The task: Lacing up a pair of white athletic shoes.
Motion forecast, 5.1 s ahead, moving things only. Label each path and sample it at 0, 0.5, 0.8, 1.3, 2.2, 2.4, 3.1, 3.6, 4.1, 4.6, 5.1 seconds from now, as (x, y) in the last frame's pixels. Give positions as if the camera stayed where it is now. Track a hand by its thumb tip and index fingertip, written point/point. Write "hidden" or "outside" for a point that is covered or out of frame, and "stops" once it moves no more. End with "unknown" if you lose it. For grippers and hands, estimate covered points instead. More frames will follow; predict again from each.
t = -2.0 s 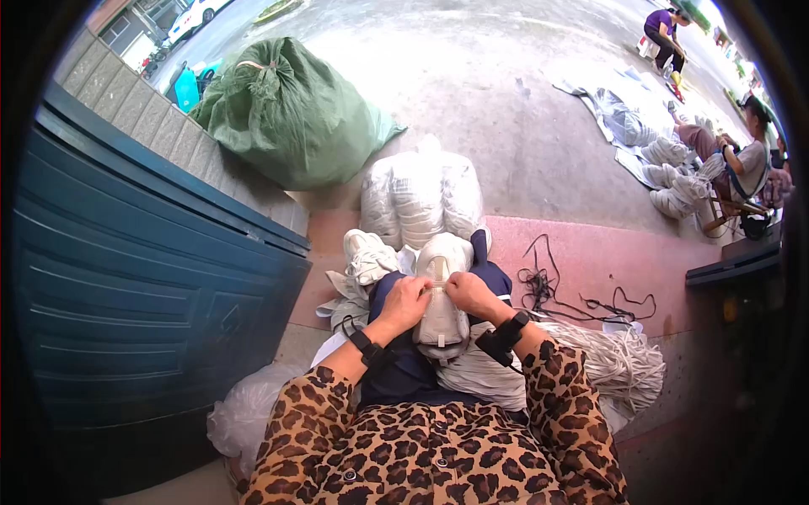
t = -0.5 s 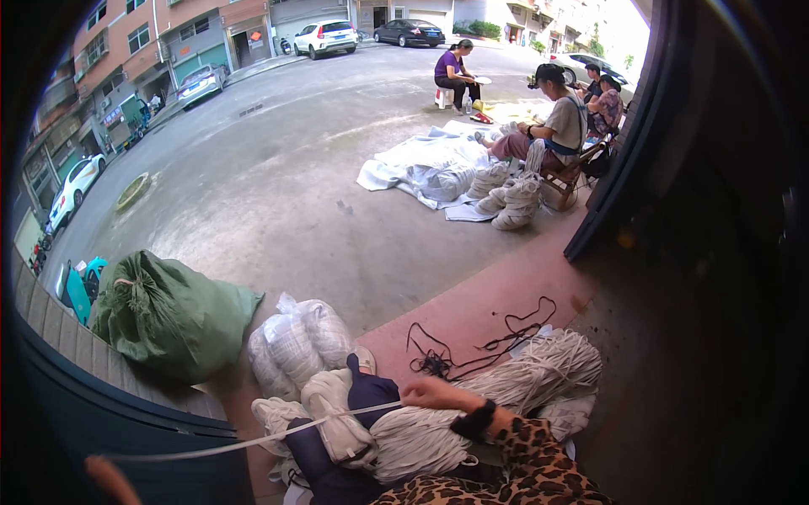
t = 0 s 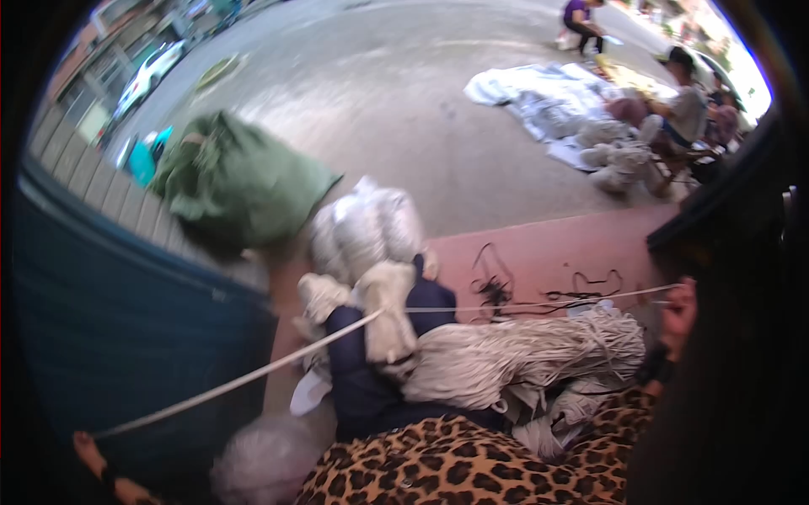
white shoelace: (383, 312) (379, 310) (394, 310) (389, 308) (395, 303) (395, 303) (387, 312) (392, 308) (402, 322) (373, 316) (373, 305)
left hand: (81, 433)/(75, 429) (289, 312)/(290, 302) (388, 315)/(391, 318) (387, 307)/(391, 307) (397, 318)/(388, 320) (396, 319)/(388, 320) (341, 344)/(347, 334) (380, 299)/(382, 300) (385, 297)/(384, 299) (364, 329)/(365, 330) (365, 315)/(364, 316)
right hand: (690, 284)/(689, 293) (487, 279)/(481, 274) (408, 322)/(408, 321) (403, 307)/(403, 306) (407, 318)/(406, 314) (406, 317)/(403, 313) (676, 328)/(675, 329) (418, 303)/(419, 302) (458, 400)/(474, 405) (395, 317)/(396, 311) (382, 308)/(389, 304)

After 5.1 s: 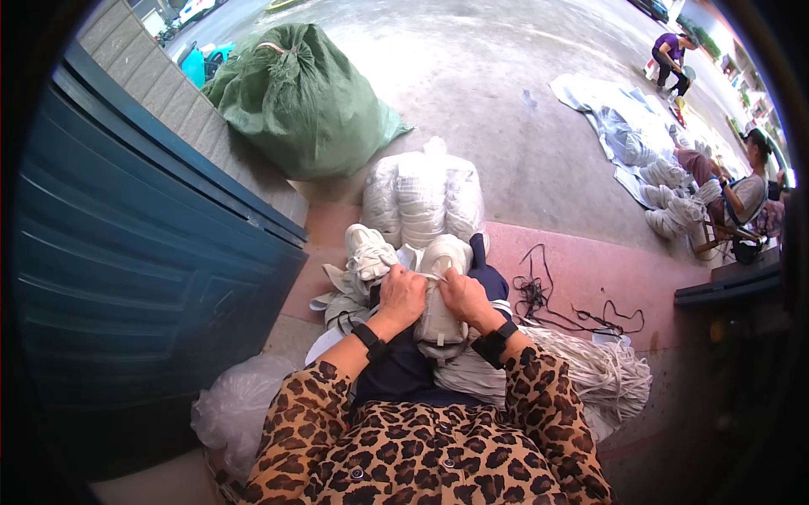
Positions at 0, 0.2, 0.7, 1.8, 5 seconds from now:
white athletic shoe: (440, 297) (444, 290) (444, 291) (459, 301) (445, 298)
white shoelace: (432, 278) (494, 304) (488, 304) (470, 304) (456, 283)
left hand: (422, 287)/(419, 287) (420, 289)/(416, 288) (421, 302)/(415, 294) (459, 325)/(461, 320) (435, 280)/(434, 272)
right hand: (441, 284)/(448, 281) (438, 285)/(443, 279) (429, 298)/(433, 296) (477, 326)/(474, 325) unknown

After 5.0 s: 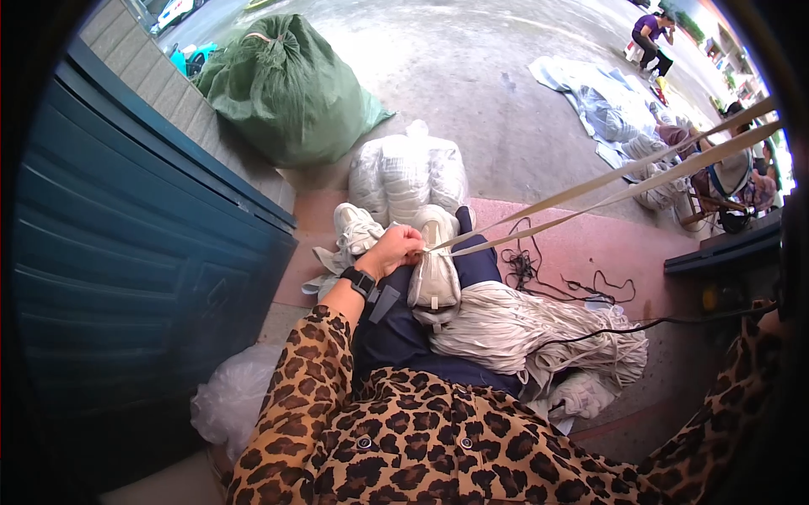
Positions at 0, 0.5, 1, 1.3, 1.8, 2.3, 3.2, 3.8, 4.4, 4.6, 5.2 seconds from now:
white shoelace: (445, 247) (450, 242) (465, 225) (435, 260) (432, 252) (430, 248) (432, 249) (434, 252) (445, 254) (437, 250) (466, 251)
left hand: (424, 245)/(423, 239) (433, 238)/(420, 222) (108, 174)/(105, 186) (230, 200)/(223, 208) (412, 241)/(417, 247) (406, 259)/(398, 266) (406, 262)/(406, 263) (420, 274)/(410, 271) (440, 264)/(438, 256) (429, 249)/(423, 246) (459, 241)/(457, 239)

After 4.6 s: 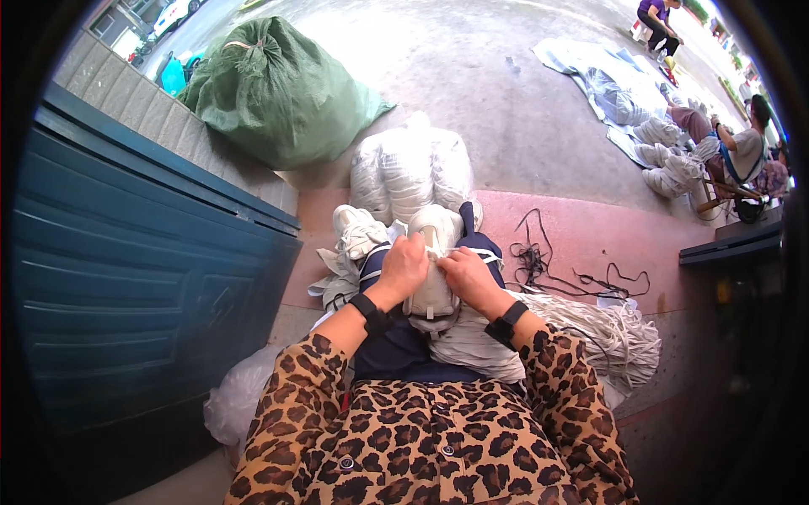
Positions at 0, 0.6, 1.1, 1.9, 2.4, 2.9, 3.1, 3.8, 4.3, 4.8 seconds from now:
white shoelace: (435, 255) (456, 265) (451, 274) (409, 260) (421, 268) (456, 255) (428, 263) stops
left hand: (426, 255)/(419, 251) (457, 246)/(455, 243) (417, 263)/(418, 259) (383, 268)/(381, 263) (387, 260)/(386, 253) (425, 236)/(427, 243) (175, 171)/(172, 187) (413, 265)/(418, 270) (401, 279)/(404, 280) (412, 272)/(409, 273)
right hand: (446, 274)/(442, 267) (698, 210)/(685, 199) (590, 227)/(585, 237) (423, 272)/(425, 271) (669, 165)/(636, 147) unknown

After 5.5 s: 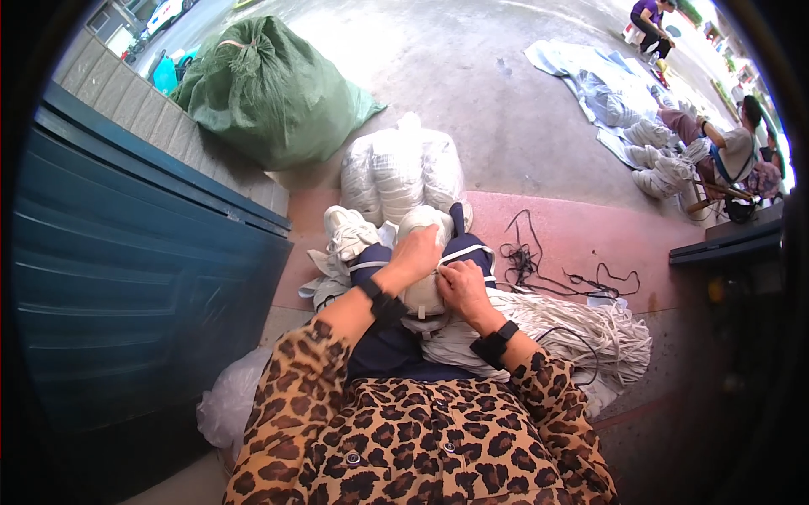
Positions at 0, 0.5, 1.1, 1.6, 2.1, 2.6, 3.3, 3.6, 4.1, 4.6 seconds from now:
white shoelace: (441, 263) (423, 250) (423, 269) (405, 265) (407, 269) (427, 270) (423, 267) stops
left hand: (434, 251)/(434, 235) (428, 232)/(425, 220) (402, 251)/(403, 249) (386, 275)/(385, 275) (380, 261)/(377, 259) (428, 242)/(434, 252) (360, 242)/(369, 258) (396, 275)/(401, 284) (393, 275)/(390, 278) (403, 277)/(397, 277)
right hand: (440, 278)/(440, 273) (435, 273)/(433, 268) (744, 178)/(731, 158) (415, 279)/(419, 277) (697, 123)/(701, 142) unknown

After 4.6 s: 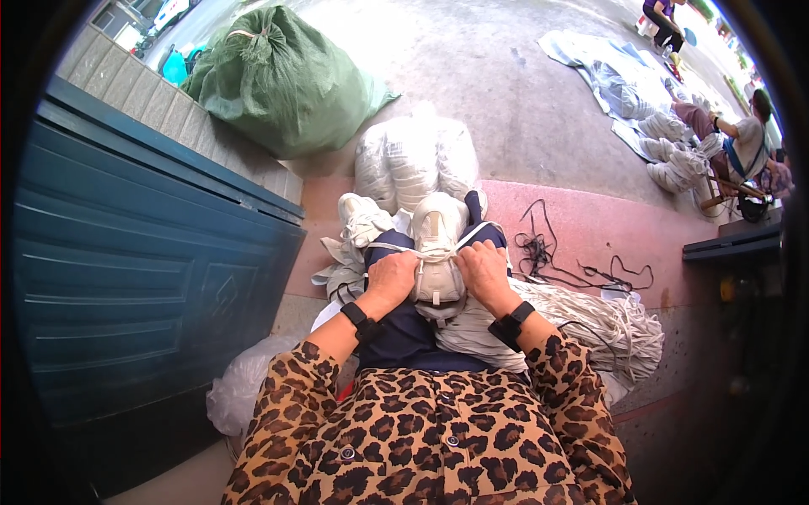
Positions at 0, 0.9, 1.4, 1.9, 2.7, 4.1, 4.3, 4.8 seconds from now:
white shoelace: (436, 252) (441, 250) (453, 258) (420, 256) (440, 261) stops
left hand: (417, 264)/(410, 264) (429, 248)/(425, 246) (446, 243)/(448, 240) (405, 250)/(410, 239) (436, 242)/(433, 247) (430, 270)/(431, 266) (425, 272)/(427, 270) (423, 272)/(427, 267)

